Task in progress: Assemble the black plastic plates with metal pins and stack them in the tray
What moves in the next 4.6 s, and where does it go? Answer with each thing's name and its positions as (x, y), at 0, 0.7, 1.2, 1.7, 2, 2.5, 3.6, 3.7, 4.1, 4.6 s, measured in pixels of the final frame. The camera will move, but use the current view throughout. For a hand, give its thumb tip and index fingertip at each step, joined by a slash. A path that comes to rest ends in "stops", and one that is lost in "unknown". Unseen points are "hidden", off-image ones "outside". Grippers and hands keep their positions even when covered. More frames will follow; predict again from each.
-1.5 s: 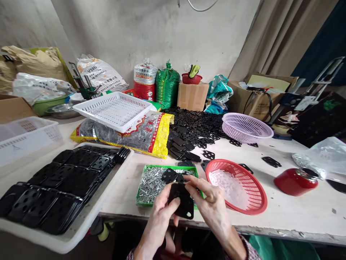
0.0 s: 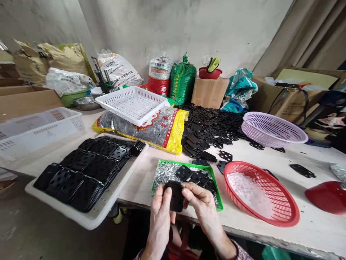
black plastic plate assembly: (174, 196) (174, 194) (175, 192) (181, 192) (181, 193) (181, 193) (154, 191) (155, 191) (163, 190) (173, 190)
right hand: (183, 186)/(179, 188) (173, 177)/(170, 182) (184, 180)/(181, 175) (189, 180)/(189, 180) (191, 180)/(190, 183) (191, 181)/(190, 186) (169, 187)/(168, 191) (170, 186)/(169, 191) (175, 181)/(175, 185) (188, 178)/(186, 179)

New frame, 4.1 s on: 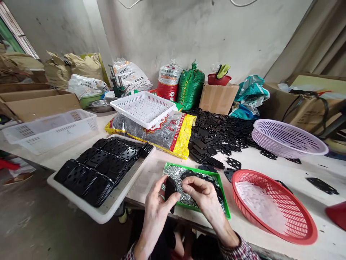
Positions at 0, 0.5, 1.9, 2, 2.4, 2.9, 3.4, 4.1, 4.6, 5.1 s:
black plastic plate assembly: (170, 192) (180, 193) (163, 182) (161, 182) (167, 186) (170, 185) (176, 187) (153, 194) (133, 158) (141, 158)
left hand: (177, 191)/(168, 176) (188, 192)/(178, 176) (170, 181)/(160, 168) (168, 181)/(158, 169) (171, 187)/(165, 172) (175, 186)/(168, 170) (177, 187)/(171, 171) (155, 190)/(162, 176) (133, 165)/(137, 150) (138, 166)/(146, 154)
right hand: (182, 183)/(182, 188) (195, 182)/(193, 183) (183, 191)/(177, 194) (178, 192)/(173, 194) (181, 185)/(179, 189) (182, 182)/(179, 184) (190, 183)/(183, 168) (161, 180)/(149, 183) (145, 157)/(135, 156) (152, 161)/(142, 160)

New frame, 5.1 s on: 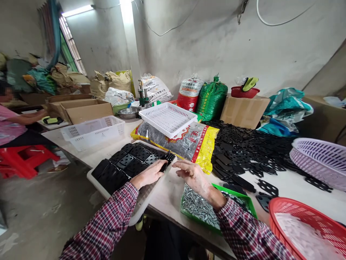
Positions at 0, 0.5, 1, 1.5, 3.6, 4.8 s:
black plastic plate assembly: hidden hidden hidden hidden (213, 195) (213, 188)
left hand: (161, 173)/(169, 162) (165, 173)/(171, 161) (162, 174)/(166, 163) (164, 172)/(165, 162) (215, 195)/(215, 185) (213, 198)/(209, 193)
right hand: (178, 170)/(169, 168) (189, 174)/(179, 170) (199, 178)/(189, 174) (221, 171)/(211, 170) unknown

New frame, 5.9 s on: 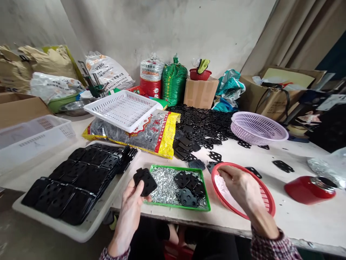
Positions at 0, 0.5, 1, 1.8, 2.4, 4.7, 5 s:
black plastic plate assembly: (145, 181) (172, 190) (183, 195) (190, 196) (189, 199) (149, 187) (155, 189)
left hand: (144, 181)/(145, 175) (171, 189)/(167, 180) (184, 192)/(181, 183) (187, 197)/(188, 186) (187, 201)/(186, 188) (149, 180)/(153, 182) (154, 182)/(158, 180)
right hand: (219, 174)/(214, 176) (226, 185)/(223, 190) (213, 176)/(207, 180) (198, 185)/(199, 197) (198, 187)/(192, 188) (164, 192)/(161, 195) (170, 182)/(169, 187)

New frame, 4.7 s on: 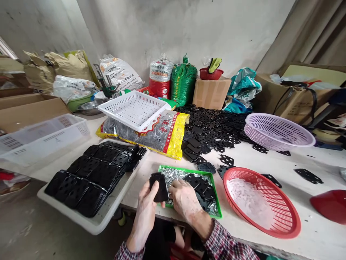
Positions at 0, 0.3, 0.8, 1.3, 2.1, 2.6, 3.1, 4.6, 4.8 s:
black plastic plate assembly: (159, 187) (165, 190) (180, 194) (182, 193) (171, 191) (162, 183) (175, 186) (175, 188) (178, 189)
small metal pin: hidden (177, 184) (186, 181) (188, 180) hidden hidden hidden hidden hidden
left hand: (160, 180)/(163, 183) (165, 183)/(168, 181) (181, 186)/(181, 186) (183, 188)/(175, 181) (169, 188)/(170, 173) (170, 185)/(162, 172) (180, 189)/(173, 173) stops
right hand: (173, 194)/(171, 196) (180, 183)/(178, 189) (189, 181)/(186, 184) (193, 181)/(185, 175) (185, 179)/(178, 173) (179, 189)/(176, 194) (185, 182)/(182, 177) (188, 183)/(179, 171) (192, 183)/(181, 170)

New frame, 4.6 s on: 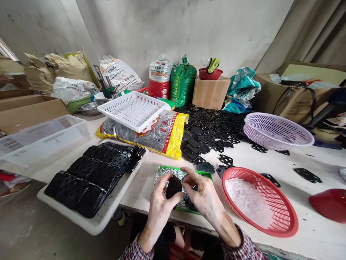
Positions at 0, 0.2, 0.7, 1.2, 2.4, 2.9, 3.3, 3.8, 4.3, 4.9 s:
black plastic plate assembly: (174, 188) (176, 189) (160, 196) (124, 183) (129, 166) (136, 160) stops
black plastic plate: (205, 168) (205, 168) (205, 168) (205, 168) (205, 168) (205, 168) (204, 164) (204, 165) (205, 159) (171, 181)
left hand: (180, 190)/(173, 174) (180, 190)/(174, 173) (165, 204)/(166, 180) (125, 191)/(135, 172) (127, 173)/(138, 159) (150, 180)/(157, 170) (184, 200)/(189, 192) (181, 179)/(182, 175) (182, 183)/(183, 179) (169, 177)/(167, 174)
right hand: (186, 183)/(178, 171) (191, 183)/(180, 170) (165, 196)/(156, 196) (135, 181)/(119, 188) (137, 168)/(130, 166) (204, 158)/(205, 158) (203, 166)/(204, 161) (207, 163)/(202, 165) (208, 160)/(203, 159) (189, 186)/(192, 177)

